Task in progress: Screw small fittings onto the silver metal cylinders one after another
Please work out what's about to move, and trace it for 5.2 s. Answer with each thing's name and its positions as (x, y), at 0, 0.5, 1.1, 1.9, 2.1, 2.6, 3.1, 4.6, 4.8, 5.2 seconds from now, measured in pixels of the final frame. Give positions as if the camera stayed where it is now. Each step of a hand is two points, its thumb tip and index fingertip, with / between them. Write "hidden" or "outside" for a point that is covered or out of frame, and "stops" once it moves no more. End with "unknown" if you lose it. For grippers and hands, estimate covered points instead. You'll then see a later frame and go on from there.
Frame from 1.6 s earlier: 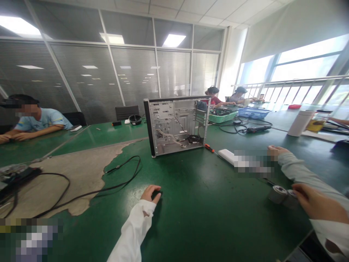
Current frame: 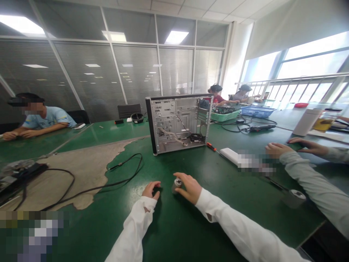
silver metal cylinder: (177, 186) (158, 185) (159, 185) (162, 178) (162, 178) (166, 173) hidden (164, 181) (162, 181) (160, 182)
right hand: (178, 190)/(174, 176) (161, 191)/(156, 180) (161, 189)/(157, 182) (165, 174)/(168, 173) (167, 172)/(168, 175) (169, 170)/(167, 175) unknown

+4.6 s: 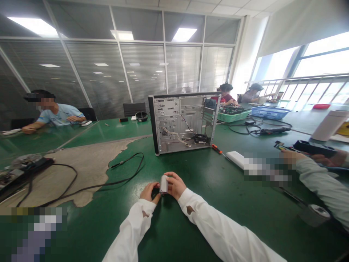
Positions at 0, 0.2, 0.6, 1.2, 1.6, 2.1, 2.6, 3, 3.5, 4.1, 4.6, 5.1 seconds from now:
small metal fitting: hidden hidden hidden hidden hidden hidden (160, 183) (160, 184) (160, 184) (160, 184) (168, 172) (169, 173)
left hand: (159, 194)/(159, 184) (159, 195)/(158, 184) (160, 193)/(157, 183) (158, 187)/(156, 188) (161, 190)/(159, 191) (160, 194)/(159, 187) (161, 195)/(159, 187) stops
right hand: (167, 178)/(167, 175) (166, 178)/(168, 176) (165, 178)/(169, 178) (164, 181)/(165, 178) (163, 184)/(163, 177) (161, 193)/(161, 177) (168, 191)/(161, 181) (165, 187)/(160, 182) (162, 187)/(160, 184) (161, 185)/(160, 184) (169, 174)/(168, 174) (172, 173)/(170, 174)

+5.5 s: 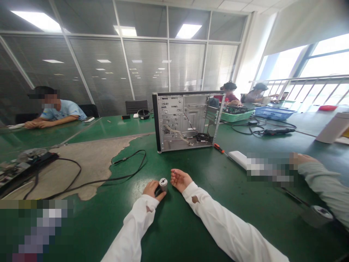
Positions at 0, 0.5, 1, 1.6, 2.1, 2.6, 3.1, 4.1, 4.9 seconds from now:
silver metal cylinder: (164, 185) (164, 185) (163, 185) (163, 185) (163, 184) (164, 185) (164, 185) (166, 188) (275, 224)
small metal fitting: (172, 171) (169, 180) stops
right hand: (175, 171)/(173, 171) (169, 180)/(171, 177) (172, 186)/(170, 180) (178, 180)/(173, 177) (178, 180)/(173, 177) (174, 185)/(168, 179) (167, 193)/(163, 179) (167, 195)/(165, 179) (264, 225)/(271, 217)

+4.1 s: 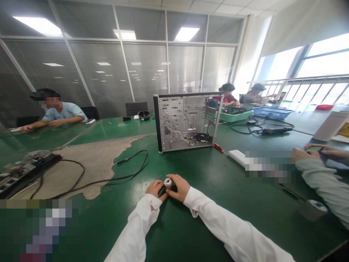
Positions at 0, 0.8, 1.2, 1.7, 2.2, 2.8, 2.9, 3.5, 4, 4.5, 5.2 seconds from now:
silver metal cylinder: (168, 185) (274, 217) (335, 235) (321, 217) (300, 202) stops
silver metal cylinder: (313, 210) (313, 210) (313, 210) (313, 210) (313, 210) (313, 210) (313, 210) (313, 210) (313, 210) (313, 210) (285, 189)
small metal fitting: (172, 180) (172, 180) (172, 180) (172, 180) (172, 180) hidden hidden hidden (304, 194) (303, 191) hidden
right hand: (169, 192)/(167, 177) (263, 218)/(269, 210) (318, 231)/(334, 220) (318, 218)/(322, 205) (289, 207)/(299, 190) (175, 186)/(169, 177) (172, 184)/(165, 181) (229, 203)/(221, 201) (309, 198)/(308, 194) (305, 194)/(304, 190) (286, 191)/(293, 183)

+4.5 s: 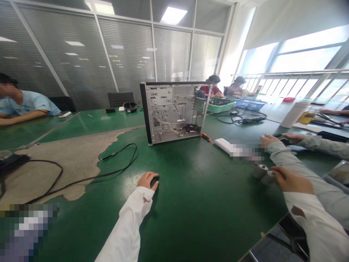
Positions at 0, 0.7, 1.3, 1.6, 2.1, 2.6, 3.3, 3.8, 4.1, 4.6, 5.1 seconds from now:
silver metal cylinder: (260, 172) (260, 169) (249, 163) (201, 166) (156, 173) (156, 174) (155, 174) (155, 175) (156, 173) (155, 172) (153, 174)
left hand: (156, 182)/(157, 176) (156, 182)/(157, 176) (156, 183)/(157, 176) (156, 183)/(157, 176) (156, 183)/(153, 172) (155, 183)/(153, 173) (154, 184)/(153, 174) (154, 183)/(153, 174) (154, 183)/(153, 175) (157, 180)/(154, 173) (156, 176)/(152, 169)
right hand: (273, 172)/(273, 169) (260, 170)/(265, 163) (252, 166)/(256, 163) (202, 168)/(201, 161) (158, 178)/(157, 163) (164, 179)/(159, 172) (163, 180)/(158, 166) (163, 181)/(155, 167) (161, 179)/(154, 168) (159, 175)/(159, 164) (157, 169)/(154, 176)

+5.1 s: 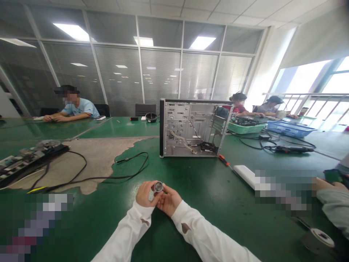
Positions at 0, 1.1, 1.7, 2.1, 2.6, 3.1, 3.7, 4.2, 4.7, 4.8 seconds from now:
left hand: (160, 191)/(157, 182) (160, 192)/(159, 184) (156, 187)/(150, 178) (157, 187)/(152, 178) (161, 195)/(159, 187) (163, 199)/(161, 191) (159, 203)/(160, 188) stops
right hand: (163, 184)/(158, 191) (165, 184)/(155, 194) (162, 191)/(160, 193) (161, 189)/(163, 189) (167, 184)/(168, 186) (163, 189)/(162, 188) (172, 180)/(171, 180) (171, 182)/(170, 180) (169, 183)/(168, 182) (168, 184)/(168, 182)

